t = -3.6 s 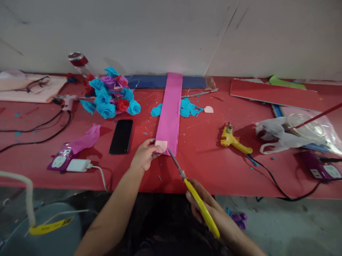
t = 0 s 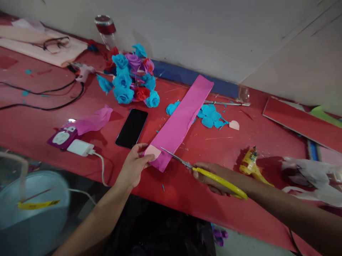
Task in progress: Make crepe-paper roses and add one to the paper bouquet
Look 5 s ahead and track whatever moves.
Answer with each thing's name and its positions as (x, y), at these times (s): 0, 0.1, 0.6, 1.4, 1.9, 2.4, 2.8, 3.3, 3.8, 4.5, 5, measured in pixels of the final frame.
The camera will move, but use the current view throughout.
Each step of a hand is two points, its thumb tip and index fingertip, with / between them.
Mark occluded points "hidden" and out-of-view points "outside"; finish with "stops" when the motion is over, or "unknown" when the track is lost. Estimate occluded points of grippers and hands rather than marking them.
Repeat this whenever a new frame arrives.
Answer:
yellow-handled scissors: (200, 173) (200, 173) (197, 166) (189, 164) (199, 171) (232, 136) (234, 138) (229, 139) (224, 138) (228, 136) (208, 153)
long pink crepe-paper strip: (182, 119) (182, 120) (181, 121) (181, 119) (189, 113) stops
pale pink petal template: (153, 153) (153, 153) (153, 153) (154, 154) (152, 157) (200, 134) (205, 135) (201, 138) (196, 133) (185, 120) (167, 107)
short pink crepe-paper piece: hidden hidden hidden hidden (161, 168) (201, 150) (205, 148) (201, 150) (198, 144) (196, 121) (177, 104)
left hand: (155, 154)/(148, 145) (156, 155)/(148, 145) (155, 154)/(149, 147) (156, 156)/(153, 150) (156, 159)/(153, 152) (204, 140)/(202, 129) (210, 134)/(208, 129) (206, 134)/(204, 131) (201, 129)/(198, 127) (192, 117)/(188, 113) (167, 104)/(165, 102)
right hand: (191, 176)/(195, 179) (190, 175)/(197, 180) (188, 164)/(195, 176) (180, 166)/(190, 172) (187, 172)/(190, 170) (207, 139)/(217, 130) (212, 137)/(223, 130) (210, 138)/(219, 130) (207, 140)/(214, 129) (218, 132)/(217, 124) (201, 152)/(196, 136)

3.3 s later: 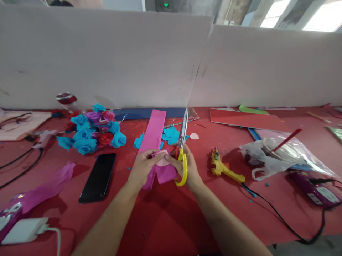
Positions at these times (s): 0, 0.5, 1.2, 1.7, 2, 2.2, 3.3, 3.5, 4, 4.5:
yellow-handled scissors: (182, 151) (179, 151) (182, 149) (168, 170) (166, 172) (164, 173) (181, 160) (190, 153) stops
pale pink petal template: (162, 159) (157, 156) (144, 148) (128, 143) (130, 143) (133, 143) (160, 170) (165, 155) stops
short pink crepe-paper piece: (166, 170) (162, 165) (153, 146) (135, 138) (135, 136) (135, 134) (166, 182) (165, 166) (161, 167) (155, 160)
left hand: (164, 154)/(164, 151) (159, 151)/(158, 151) (148, 144)/(146, 142) (127, 141)/(124, 140) (130, 141)/(128, 140) (133, 142)/(130, 139) (164, 165)/(164, 151) (164, 156)/(165, 153) (163, 155)/(162, 153) (150, 144)/(155, 147)
right hand: (166, 156)/(173, 147) (165, 158)/(171, 147) (171, 148)/(173, 142) (158, 172)/(159, 159) unknown

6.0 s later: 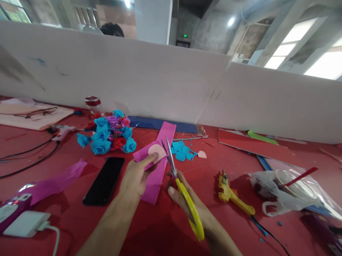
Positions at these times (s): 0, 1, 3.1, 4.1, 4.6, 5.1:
yellow-handled scissors: (181, 187) (181, 187) hidden (191, 194) (206, 182) (191, 176)
pale pink petal template: (157, 153) (157, 153) (157, 164) (151, 173) (149, 166) (170, 183)
short pink crepe-paper piece: (147, 153) (146, 154) (145, 158) (141, 163) (142, 159) (165, 171)
left hand: (158, 155)/(154, 152) (158, 155)/(155, 152) (158, 164)/(156, 159) (150, 173)/(150, 163) (150, 167)/(150, 161) (169, 175)/(168, 162)
right hand: (168, 190)/(166, 180) (172, 183)/(166, 181) unknown

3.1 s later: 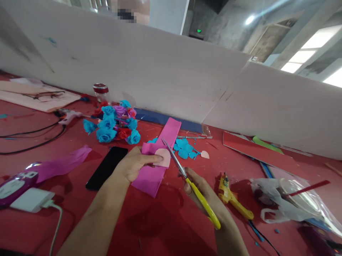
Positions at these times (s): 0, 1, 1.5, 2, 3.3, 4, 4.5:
yellow-handled scissors: hidden (193, 191) (209, 182) (195, 174) (178, 183) (183, 180) (183, 182)
pale pink petal template: (162, 158) (156, 166) (154, 159) (174, 179) (152, 144) (161, 150) (161, 151)
short pink crepe-paper piece: (151, 151) (147, 155) (148, 152) (169, 165) (151, 136) (160, 140) (159, 140)
left hand: (164, 158)/(162, 153) (155, 166)/(155, 157) (155, 161)/(155, 154) (173, 170)/(172, 157) (156, 144)/(154, 141) (164, 149)/(162, 147) (165, 150)/(164, 148)

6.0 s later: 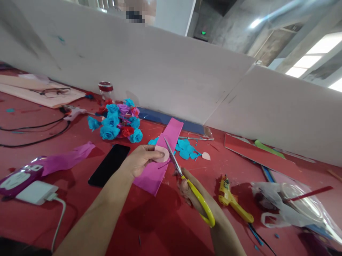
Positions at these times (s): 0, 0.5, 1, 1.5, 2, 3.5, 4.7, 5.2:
yellow-handled scissors: (185, 181) (191, 184) (190, 185) (192, 187) hidden (192, 182) (203, 191) (203, 191)
pale pink petal template: (162, 154) (165, 158) (164, 156) (164, 160) (162, 160) (172, 167) (190, 174) (187, 178)
short pink crepe-paper piece: (166, 143) (174, 149) (175, 148) (175, 154) (173, 155) (179, 161) stops
pink crepe-paper petal stack: hidden hidden hidden hidden hidden hidden (184, 168) (179, 161)
left hand: (166, 154)/(166, 151) (167, 158)/(168, 155) (168, 153)/(167, 151) (169, 156)/(168, 157) (168, 157)/(167, 157) (174, 163)/(172, 156) (187, 173)/(186, 167) (179, 162)/(175, 158)
right hand: (181, 181)/(175, 178) (185, 184)/(180, 186) (183, 183)/(182, 187) (185, 188)/(181, 188) unknown

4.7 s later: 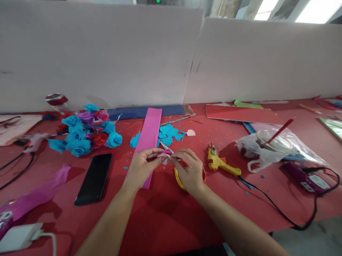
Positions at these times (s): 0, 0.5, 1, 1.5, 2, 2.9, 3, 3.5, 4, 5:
pale pink petal template: (166, 159) (166, 163) (164, 180) stops
pink crepe-paper petal stack: (164, 154) (158, 149) (164, 156) (166, 156) (166, 151) (168, 150) (167, 150) (167, 153) (167, 156) (126, 152)
left hand: (167, 158)/(166, 152) (157, 150)/(155, 147) (162, 153)/(160, 150) (168, 157)/(167, 151) (166, 153)/(168, 146) (164, 152)/(165, 151) (165, 153)/(165, 151) (167, 157)/(164, 153) (169, 160)/(168, 153) (128, 151)/(129, 145)
right hand: (174, 157)/(171, 158) (170, 161)/(171, 162) (168, 157)/(166, 158) (170, 158)/(167, 163) (172, 154)/(170, 160) (173, 158)/(168, 158) (173, 158)/(168, 157) (170, 156)/(169, 158) (170, 158)/(172, 158) (166, 173)/(163, 176)

